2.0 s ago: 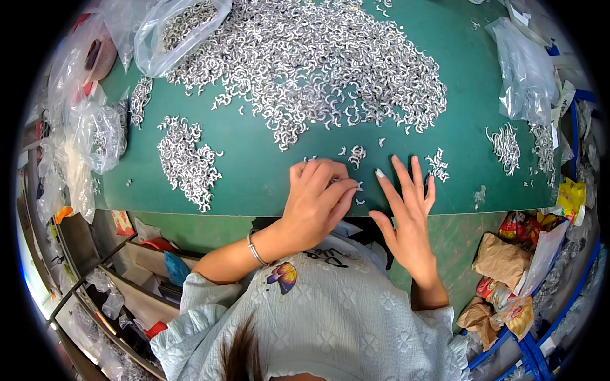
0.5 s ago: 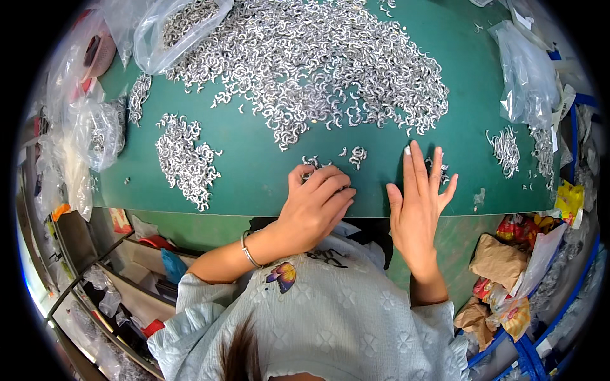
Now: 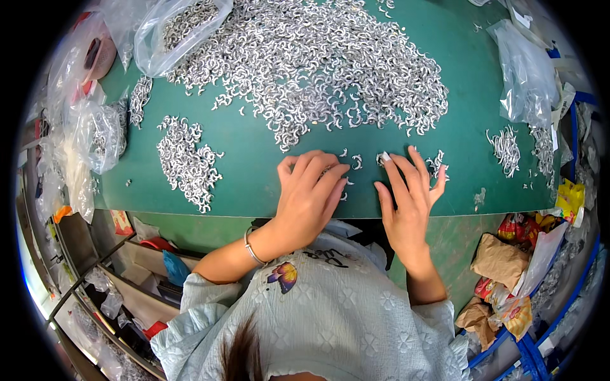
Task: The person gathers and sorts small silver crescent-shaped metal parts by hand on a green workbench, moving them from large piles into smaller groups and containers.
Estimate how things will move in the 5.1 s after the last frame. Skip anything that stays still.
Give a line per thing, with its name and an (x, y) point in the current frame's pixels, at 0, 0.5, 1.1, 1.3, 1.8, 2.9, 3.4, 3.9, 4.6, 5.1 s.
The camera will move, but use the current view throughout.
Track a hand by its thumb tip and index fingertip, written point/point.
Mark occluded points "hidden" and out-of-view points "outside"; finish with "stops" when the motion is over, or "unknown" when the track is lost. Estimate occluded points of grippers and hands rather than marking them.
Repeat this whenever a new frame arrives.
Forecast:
small batch of silver crescent parts: (335, 173) (340, 173) (343, 173) (343, 174) (339, 177) (325, 174) (316, 176) (320, 172) (327, 174) (327, 174)
left hand: (339, 183)/(347, 168) (339, 179)/(348, 162) (337, 179)/(345, 165) (339, 181)/(346, 167) (329, 175)/(336, 161) (342, 186)/(357, 164) (355, 210)/(368, 195) (346, 207)/(356, 194) (340, 194)/(349, 183) (341, 199)/(349, 188)
right hand: (380, 183)/(385, 164) (382, 173)/(387, 164) (375, 190)/(377, 176) (372, 194)/(374, 173) (362, 198)/(364, 168) (358, 226)/(375, 173) (366, 160)/(370, 124) (370, 196)/(372, 155) (372, 209)/(384, 164) (368, 225)/(381, 179)

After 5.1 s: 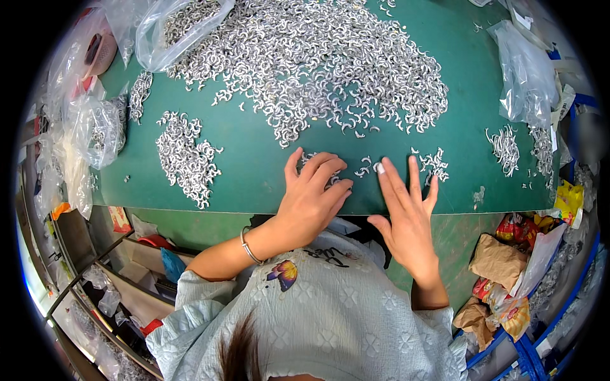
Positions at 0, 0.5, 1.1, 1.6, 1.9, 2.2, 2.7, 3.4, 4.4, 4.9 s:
small batch of silver crescent parts: (326, 171) (326, 171) (328, 170) (323, 168) (323, 168) (314, 170) stops
left hand: (340, 196)/(348, 185) (343, 197)/(348, 186) (343, 197)/(348, 185) (337, 198)/(350, 187) (339, 198)/(352, 187) (349, 206)/(363, 191) (345, 200)/(356, 186) (347, 204)/(356, 190) (349, 204)/(357, 191) (355, 204)/(370, 186)
right hand: (367, 223)/(380, 177) (368, 211)/(377, 167) (364, 236)/(374, 189) (366, 212)/(370, 167) (366, 218)/(370, 172) (377, 209)/(398, 164) (359, 184)/(376, 138) (374, 206)/(385, 157) (389, 196)/(412, 154) (383, 186)/(405, 143)

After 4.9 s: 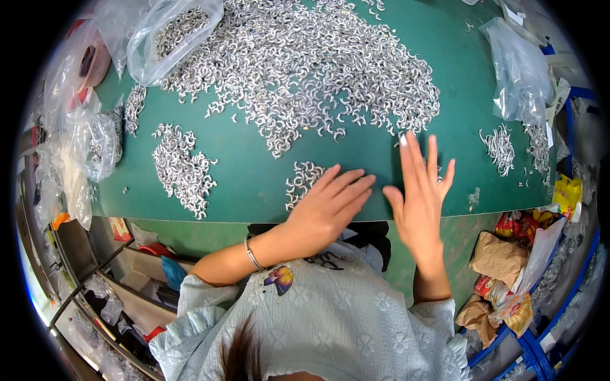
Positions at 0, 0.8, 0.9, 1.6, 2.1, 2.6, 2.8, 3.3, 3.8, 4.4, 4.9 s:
small batch of silver crescent parts: (307, 178) (307, 178) (307, 178) (307, 178) (307, 178) (307, 178) (307, 178) (307, 178) (307, 178) (307, 178) (340, 187)
left hand: (350, 210)/(364, 192) (348, 213)/(358, 199) (349, 212)/(360, 199) (349, 209)/(359, 197) (349, 209)/(358, 196) (346, 209)/(356, 196) (347, 208)/(356, 195) (340, 203)/(349, 190) (340, 202)/(349, 186) (328, 173)/(346, 149) (326, 185)/(346, 168)
right hand: (378, 191)/(398, 148) (373, 194)/(392, 148) (369, 180)/(388, 133) (365, 198)/(382, 151) (366, 187)/(379, 147) (381, 197)/(393, 158) (355, 201)/(362, 157) (355, 208)/(363, 167) (353, 193)/(365, 148) (362, 200)/(371, 154) (361, 208)/(366, 162)

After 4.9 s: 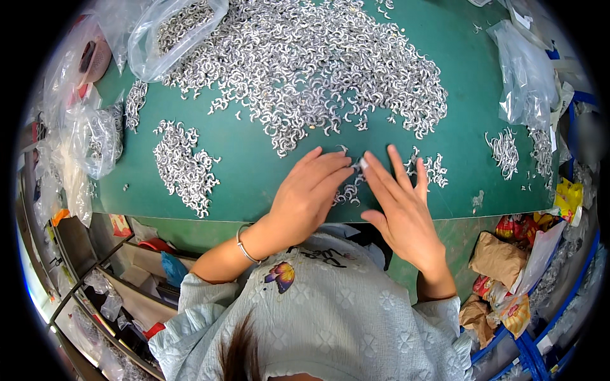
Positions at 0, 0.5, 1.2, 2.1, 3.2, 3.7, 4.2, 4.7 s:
small batch of silver crescent parts: (345, 188) (343, 187) (345, 188) (344, 188) (342, 188) (345, 192) (321, 178) (319, 177)
left hand: (330, 185)/(351, 168) (321, 179)/(345, 160) (328, 188)/(350, 167) (326, 189)/(347, 173) (332, 174)/(344, 153) (338, 187)/(352, 162) (348, 203)/(362, 186) (345, 203)/(360, 186)
right hand: (365, 208)/(371, 162) (368, 175)/(370, 132) (380, 207)/(377, 189) (381, 190)/(390, 157) (362, 186)/(373, 142) (369, 201)/(372, 164) (379, 197)/(387, 159) (362, 191)/(375, 148)

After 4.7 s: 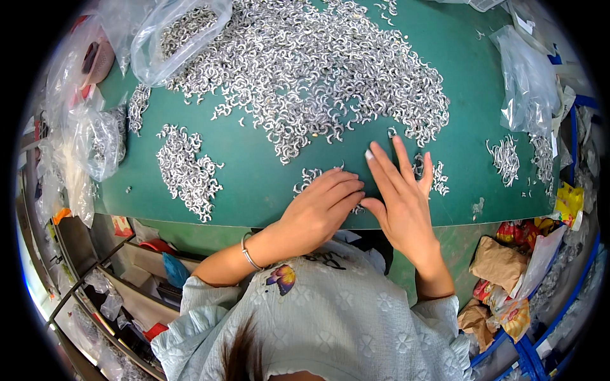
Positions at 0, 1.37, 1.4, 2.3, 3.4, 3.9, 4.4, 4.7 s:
small batch of silver crescent parts: (322, 184) (327, 185) (327, 186) (320, 191) (302, 189) (250, 183) (203, 176) (217, 175)
left hand: (347, 209)/(362, 193) (346, 205)/(365, 190) (345, 205)/(365, 190) (289, 203)/(282, 168) (284, 236)/(269, 225) (227, 191)/(176, 198) (199, 185)/(165, 181) (223, 180)/(194, 163)
right hand: (364, 198)/(377, 156) (386, 210)/(404, 172) (387, 209)/(406, 172) (327, 218)/(340, 159) (296, 217)/(291, 162) (252, 199)/(238, 151) (218, 189)/(202, 153) (332, 179)/(329, 147)

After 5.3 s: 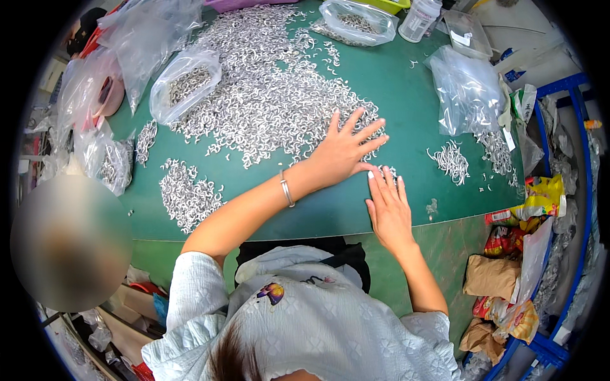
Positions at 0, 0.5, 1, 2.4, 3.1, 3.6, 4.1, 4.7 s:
few loose silver crescent parts: (357, 133) (347, 133) (322, 163) (318, 192) (316, 196) (322, 198) (314, 197) (313, 207)
small cluster of silver crescent parts: (389, 174) (417, 177) (414, 181) stops
left hand: (368, 162)/(383, 137) (335, 143)/(350, 133) (294, 173)/(311, 154) (310, 224)/(331, 204) (309, 227)/(333, 207) (323, 224)/(350, 200) (316, 230)/(334, 211) (287, 231)/(304, 215)
right hand: (367, 201)/(372, 176) (377, 165)/(389, 140) (331, 221)/(333, 185) (345, 239)/(350, 200) (355, 226)/(370, 187) (355, 230)/(362, 192) (353, 203)/(359, 167) (328, 246)/(329, 206)

